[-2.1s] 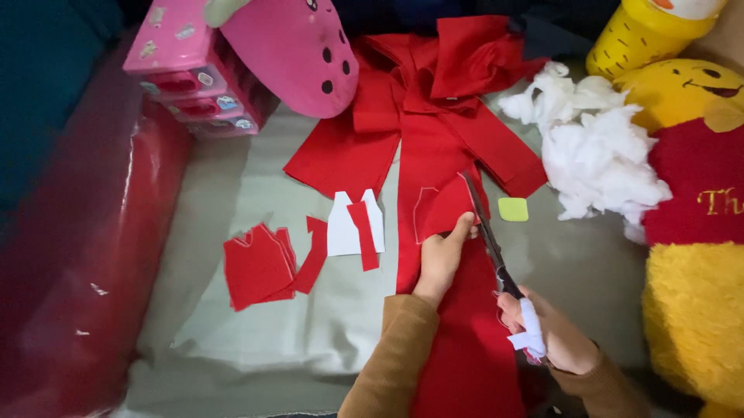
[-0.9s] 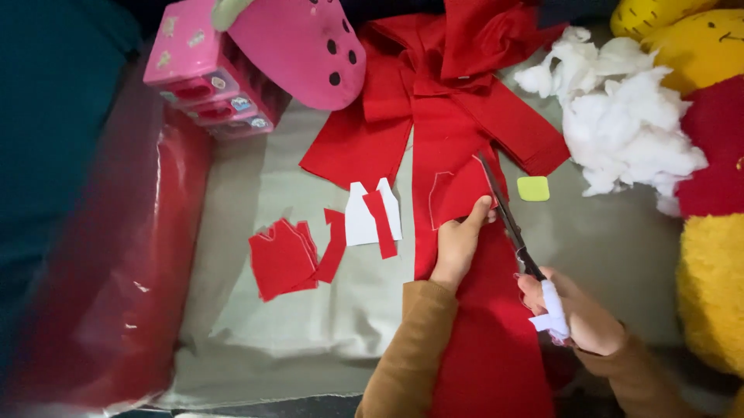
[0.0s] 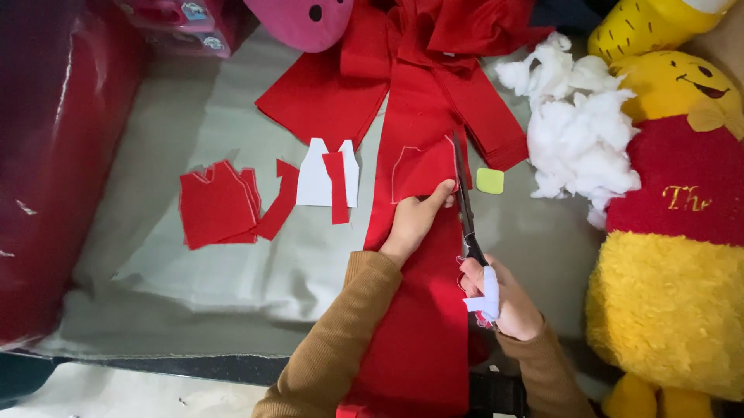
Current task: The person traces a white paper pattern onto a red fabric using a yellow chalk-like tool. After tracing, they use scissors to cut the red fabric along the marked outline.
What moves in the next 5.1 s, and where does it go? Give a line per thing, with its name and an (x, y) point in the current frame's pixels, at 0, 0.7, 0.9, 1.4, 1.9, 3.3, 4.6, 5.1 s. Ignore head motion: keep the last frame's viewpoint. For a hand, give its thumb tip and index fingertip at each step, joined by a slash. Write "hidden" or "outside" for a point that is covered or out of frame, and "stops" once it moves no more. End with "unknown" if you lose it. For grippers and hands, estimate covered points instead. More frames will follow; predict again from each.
large black scissors: (471, 242) (474, 239) (473, 239) (473, 240) (474, 238) (477, 227) (484, 231) (484, 233)
right hand: (468, 261)/(467, 279) (470, 257)/(464, 268) (470, 255)/(462, 266) (469, 256)/(460, 267) (471, 254)/(463, 265) (480, 244)/(471, 258) (496, 247)/(487, 274) (495, 247)/(490, 282)

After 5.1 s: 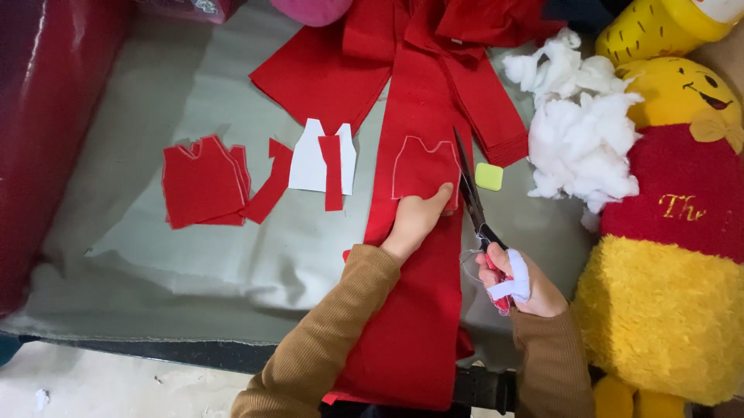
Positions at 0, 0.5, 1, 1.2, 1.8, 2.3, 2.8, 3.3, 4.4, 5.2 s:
right hand: (492, 242)/(484, 276) (492, 241)/(488, 278) (494, 244)/(490, 273) (495, 244)/(487, 268) (494, 246)/(483, 266) (493, 242)/(485, 261) (490, 238)/(480, 259) (491, 226)/(485, 263) (490, 229)/(482, 261) (481, 225)/(464, 246)

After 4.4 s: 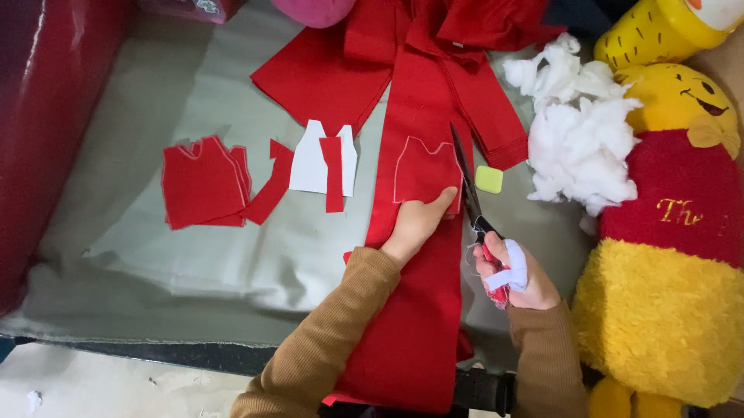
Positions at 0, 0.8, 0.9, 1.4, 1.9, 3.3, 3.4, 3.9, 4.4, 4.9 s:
large black scissors: (479, 221) (471, 219) (472, 219) (472, 216) (473, 215) (481, 207) (485, 203) (515, 175) (512, 173) (512, 167)
right hand: (491, 231)/(483, 263) (482, 227)/(465, 248) (481, 226)/(465, 247) (481, 224)/(468, 251) (481, 218)/(477, 251) (493, 211)/(487, 243) (499, 206)/(496, 240) (545, 184)/(535, 198) (543, 183)/(531, 191) (549, 181)/(534, 188)

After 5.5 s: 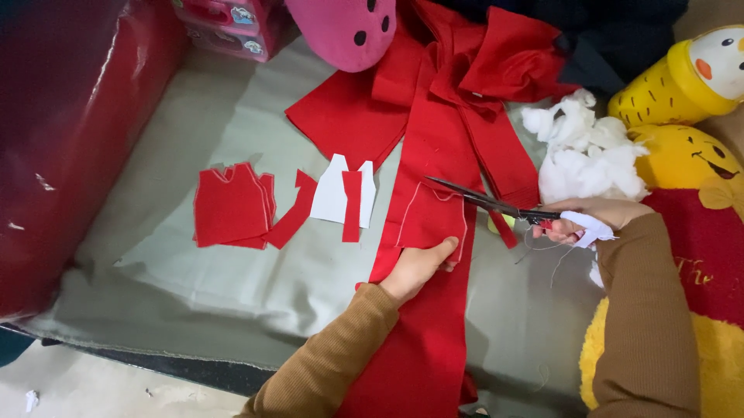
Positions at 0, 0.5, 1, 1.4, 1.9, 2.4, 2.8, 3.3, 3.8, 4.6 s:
right hand: (550, 221)/(539, 233) (549, 219)/(539, 233) (559, 222)/(543, 230) (561, 216)/(544, 227) (558, 217)/(540, 227) (557, 212)/(538, 228) (561, 220)/(538, 229) (547, 220)/(530, 228) (546, 222)/(532, 228) (538, 207)/(526, 222)

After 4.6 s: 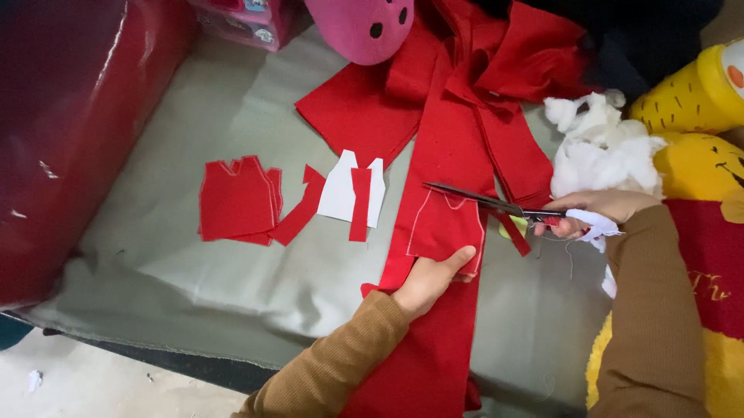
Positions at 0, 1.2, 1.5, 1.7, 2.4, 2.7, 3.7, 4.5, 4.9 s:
right hand: (553, 213)/(540, 228) (559, 219)/(538, 230) (556, 219)/(534, 225) (558, 221)/(536, 227) (554, 226)/(535, 228) (556, 221)/(534, 227) (549, 224)/(527, 230) stops

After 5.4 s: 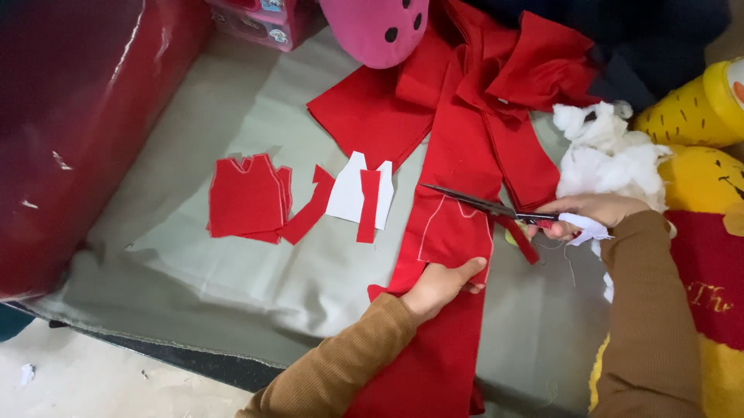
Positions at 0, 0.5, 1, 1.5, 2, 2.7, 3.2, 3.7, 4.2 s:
large black scissors: (517, 215) (517, 213) (532, 226) (529, 262) (562, 294) (505, 296) (500, 300) (498, 291) (495, 287)
long red fabric with chalk outline: (452, 243) (453, 243) (452, 243) (447, 240) (446, 251) (442, 250) stops
left hand: (479, 262)/(480, 285) (480, 262)/(480, 287) (469, 248)/(479, 260) (474, 271)/(480, 286) (416, 275)/(387, 248) (404, 269)/(401, 265) (398, 271)/(403, 264) stops
right hand: (553, 232)/(530, 234) (551, 228)/(532, 233) (561, 226)/(545, 248) (557, 283)/(537, 303) (602, 308)/(578, 324) (542, 324)/(519, 319) (529, 306)/(518, 323) (527, 316)/(524, 316) (527, 312)/(523, 314)

